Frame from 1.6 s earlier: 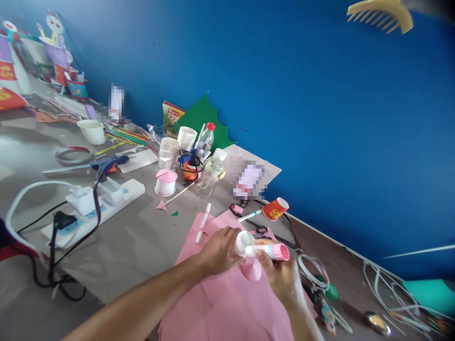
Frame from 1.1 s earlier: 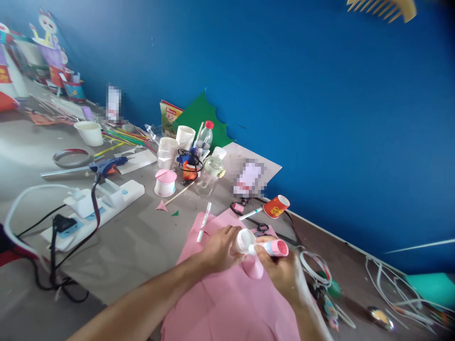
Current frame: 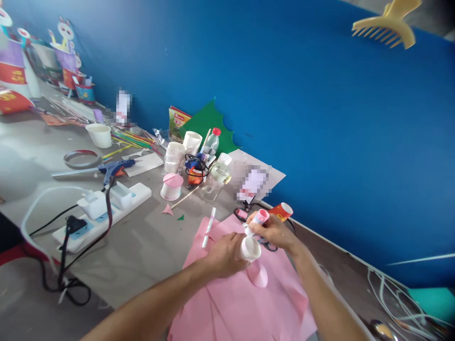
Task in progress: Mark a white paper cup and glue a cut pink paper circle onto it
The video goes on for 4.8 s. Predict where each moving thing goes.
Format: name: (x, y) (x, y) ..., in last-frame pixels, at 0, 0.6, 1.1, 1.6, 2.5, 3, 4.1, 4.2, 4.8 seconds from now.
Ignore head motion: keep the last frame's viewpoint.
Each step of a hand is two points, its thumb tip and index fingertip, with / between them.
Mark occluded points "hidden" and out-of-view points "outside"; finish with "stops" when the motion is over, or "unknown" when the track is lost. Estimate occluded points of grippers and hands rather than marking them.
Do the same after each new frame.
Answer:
pink and white glue stick: (257, 222) (268, 224) (255, 227) (257, 226) (260, 226) (265, 254) (271, 233) (271, 231) (263, 243)
right hand: (249, 224)/(248, 227) (261, 225)/(260, 227) (247, 231)/(245, 234) unknown

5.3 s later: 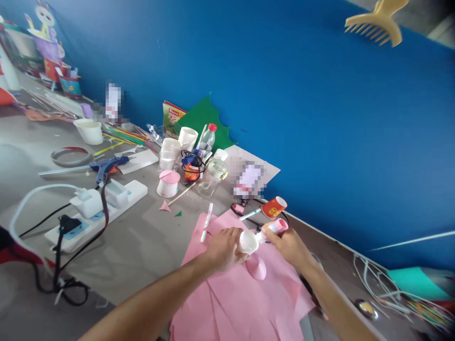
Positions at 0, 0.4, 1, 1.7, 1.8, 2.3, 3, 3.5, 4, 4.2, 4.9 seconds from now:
white paper cup: (247, 243) (245, 241) (243, 239) (245, 240) (245, 240) (245, 240) (245, 241) (245, 241) (246, 242) (244, 242) (239, 249)
pink and white glue stick: (274, 229) (299, 237) (287, 224) (261, 195) stops
pink paper circle: (257, 267) (257, 267) (257, 267) (257, 267) (257, 267) (257, 267) (257, 267) (259, 262) (263, 232) (257, 233) (246, 239)
right hand: (263, 228)/(262, 235) (303, 230)/(287, 232) (295, 223)/(282, 211) (258, 196)/(259, 197) (257, 197)/(258, 198) (260, 212)/(261, 206) (258, 274)/(253, 249) (260, 265)/(255, 253) (262, 237)/(259, 226) (256, 238)/(251, 227) (242, 247)/(238, 226)

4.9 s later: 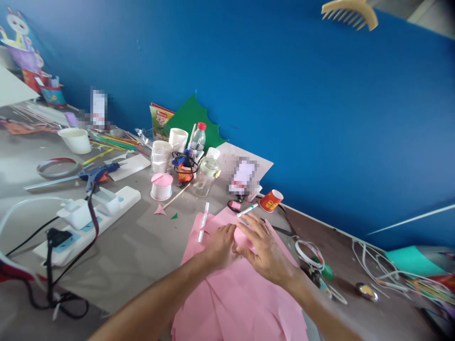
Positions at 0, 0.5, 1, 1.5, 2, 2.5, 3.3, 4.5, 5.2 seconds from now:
white paper cup: (237, 246) (239, 246) (242, 245) (240, 245) (239, 245) (239, 231) (242, 232) (238, 242) (240, 236)
pink paper circle: (242, 236) (242, 235) (246, 235) (243, 235) (240, 234) (233, 214) (237, 217) (231, 228) (233, 221)
left hand: (241, 250)/(241, 233) (241, 249)/(239, 240) (245, 253)/(241, 232) (245, 252)/(242, 231) (244, 252)/(242, 235) (247, 230)/(241, 223) (222, 208)/(226, 200) (236, 215)/(239, 220) (224, 208)/(228, 203)
right hand: (239, 244)/(234, 223) (243, 239)/(234, 224) (261, 227)/(255, 206) (239, 233)/(233, 219) (238, 233)/(233, 219) (249, 237)/(242, 223) (246, 245)/(246, 230) (241, 250)/(238, 235) (240, 247)/(245, 229)

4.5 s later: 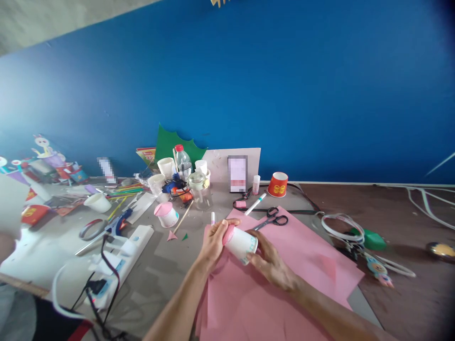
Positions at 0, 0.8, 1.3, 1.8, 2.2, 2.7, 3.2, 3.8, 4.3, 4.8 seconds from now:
white paper cup: (242, 245) (244, 238) (242, 239) (251, 226) (246, 228) (243, 240) (241, 236) (245, 234) stops
pink paper circle: (228, 235) (229, 227) (229, 226) (247, 208) (240, 209) (227, 230) (225, 228) (231, 226) stops
left hand: (229, 220)/(239, 222) (217, 217)/(224, 209) (224, 218)/(233, 214) (237, 231)/(241, 216) (235, 228)/(241, 216) (220, 219)/(233, 219) (222, 216)/(232, 218) (223, 220)/(234, 215) unknown
right hand: (247, 253)/(243, 237) (247, 249)/(248, 229) (245, 247)/(246, 231) (256, 234)/(252, 227) (257, 232)/(246, 232) (253, 229)/(239, 244) (244, 252)/(249, 222) (247, 246)/(251, 227) stops

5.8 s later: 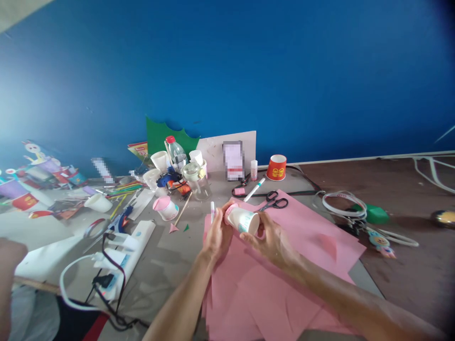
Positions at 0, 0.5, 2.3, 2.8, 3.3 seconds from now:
white paper cup: (245, 221) (245, 221) (244, 222) (246, 217) (233, 211)
pink paper circle: (230, 214) (231, 213) (230, 214) (234, 200) (224, 196)
right hand: (244, 230)/(252, 223) (243, 230)/(250, 223) (245, 234)/(250, 222) (257, 217)/(247, 221) (256, 217)/(246, 214)

